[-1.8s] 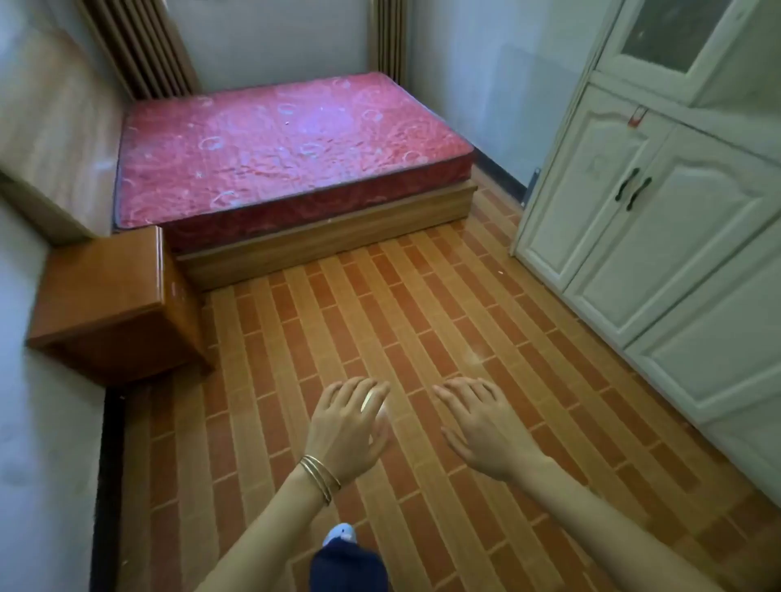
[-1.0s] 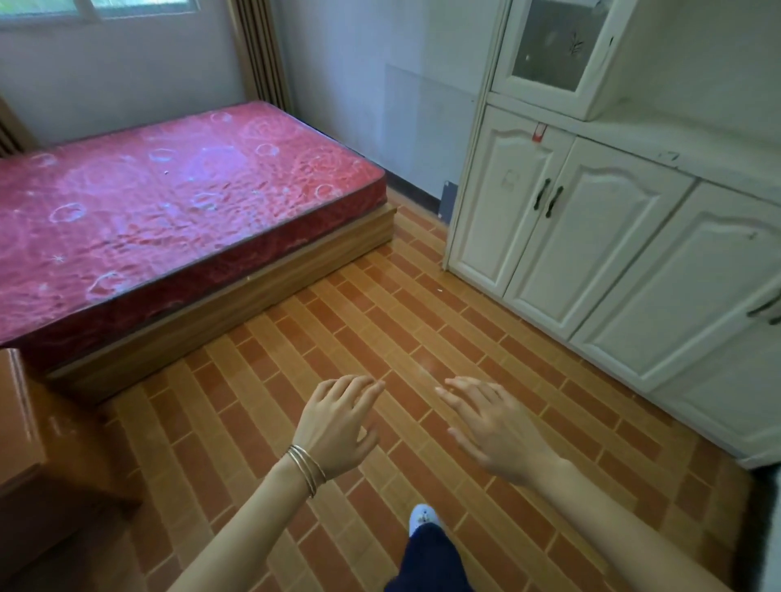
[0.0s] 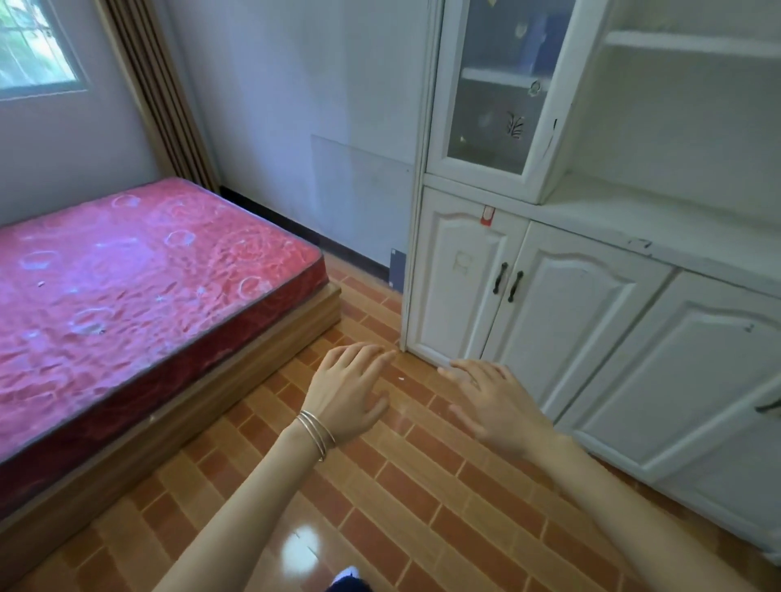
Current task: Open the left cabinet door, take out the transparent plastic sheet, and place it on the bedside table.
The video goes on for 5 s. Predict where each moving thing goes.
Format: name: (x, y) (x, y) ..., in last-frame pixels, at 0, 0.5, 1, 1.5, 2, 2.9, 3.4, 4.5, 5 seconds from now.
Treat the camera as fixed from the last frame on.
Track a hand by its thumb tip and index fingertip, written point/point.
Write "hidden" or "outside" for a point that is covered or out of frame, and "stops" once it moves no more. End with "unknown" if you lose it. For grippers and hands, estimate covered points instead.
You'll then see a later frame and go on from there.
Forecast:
white-framed glass cabinet door with red sticker: (506, 88) (506, 88) (506, 88) (506, 88) (506, 88) outside outside outside outside
left hand: (386, 393)/(391, 360) (404, 232)/(412, 214) (487, 150)/(490, 136) (537, 91)/(548, 70) outside outside outside outside outside
right hand: (449, 402)/(443, 372) (452, 244)/(454, 227) (533, 159)/(535, 145) (590, 90)/(592, 74) (629, 6)/outside (623, 10)/outside (581, 46)/(585, 29) (413, 38)/(415, 15) (404, 45)/(407, 24)

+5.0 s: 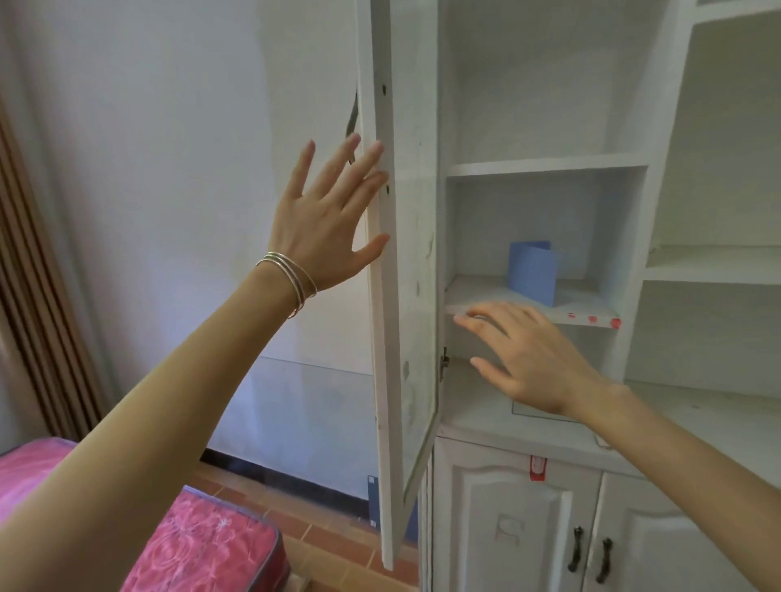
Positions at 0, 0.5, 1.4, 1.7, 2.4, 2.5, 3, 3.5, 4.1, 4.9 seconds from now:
transparent L-shaped plastic sheet: (537, 410) (537, 410) (537, 410) (537, 410) (538, 405) (532, 409) (514, 434) (519, 542) outside hidden
left hand: (385, 227)/(374, 174) (510, 364)/(505, 327) (541, 405)/(531, 390) (526, 392)/(518, 376) (508, 378)/(509, 364) (503, 384)/(504, 370) (485, 415)/(482, 405) (517, 548)/(499, 529) outside unknown
right hand: (474, 356)/(462, 318) (588, 389)/(571, 350) (595, 436)/(580, 407) (567, 416)/(558, 392) (551, 413)/(542, 388) (547, 422)/(536, 397) (566, 471)/(538, 449) (574, 526)/(548, 492) outside unknown

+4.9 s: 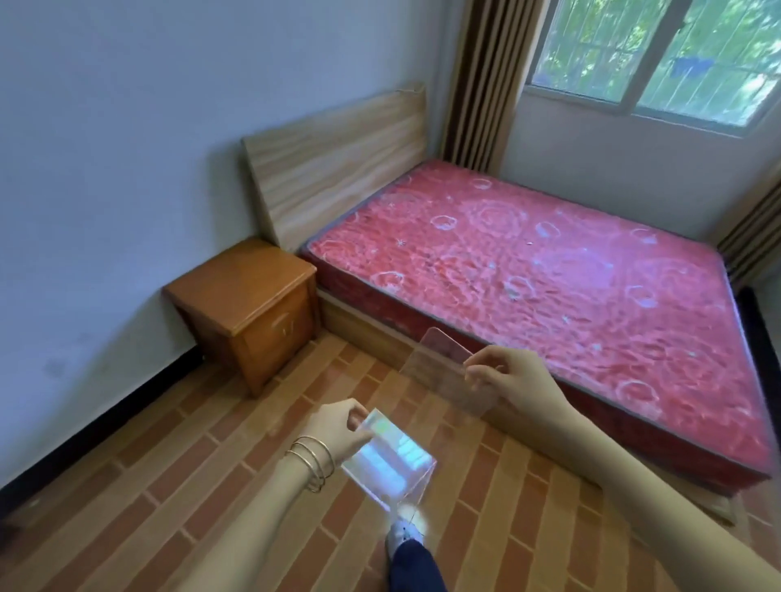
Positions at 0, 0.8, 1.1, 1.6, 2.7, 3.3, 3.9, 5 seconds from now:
transparent L-shaped plastic sheet: (415, 421) (322, 266) (268, 249) (214, 208) (170, 256) (174, 272) (165, 266) (138, 214)
left hand: (371, 432)/(369, 417) (297, 301)/(290, 298) (236, 291)/(236, 285) (194, 201)/(190, 191) (152, 259)/(152, 258) (167, 293)/(162, 287) (175, 298)/(171, 288) (172, 210)/(174, 212)
right hand: (471, 372)/(467, 372) (347, 227)/(347, 218) (276, 207)/(276, 204) (214, 191)/(215, 190) (193, 257)/(188, 258) (207, 282)/(198, 284) (196, 286)/(187, 281) (205, 214)/(200, 204)

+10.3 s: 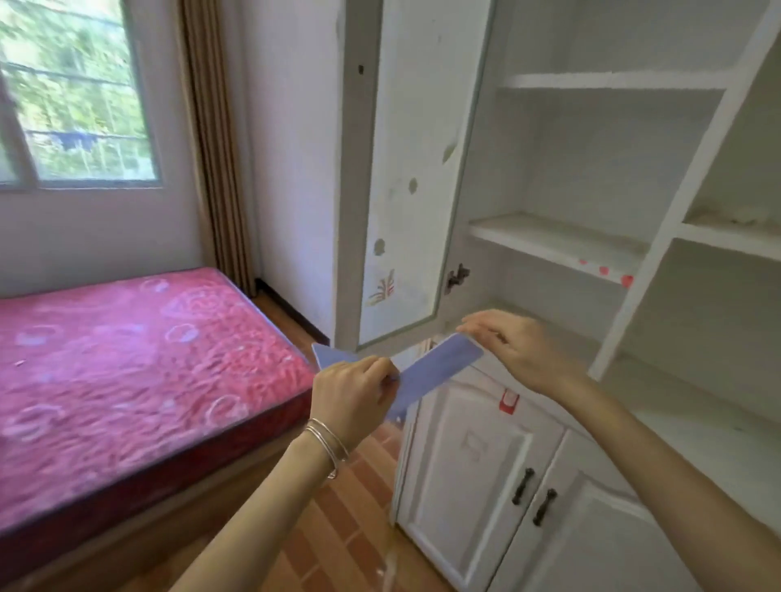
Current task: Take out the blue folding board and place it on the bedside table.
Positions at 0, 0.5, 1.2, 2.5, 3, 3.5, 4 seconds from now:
blue folding board: (415, 376) outside hidden hidden hidden hidden hidden
left hand: (386, 377)/(383, 385) outside unknown
right hand: (470, 328)/(462, 334) outside unknown

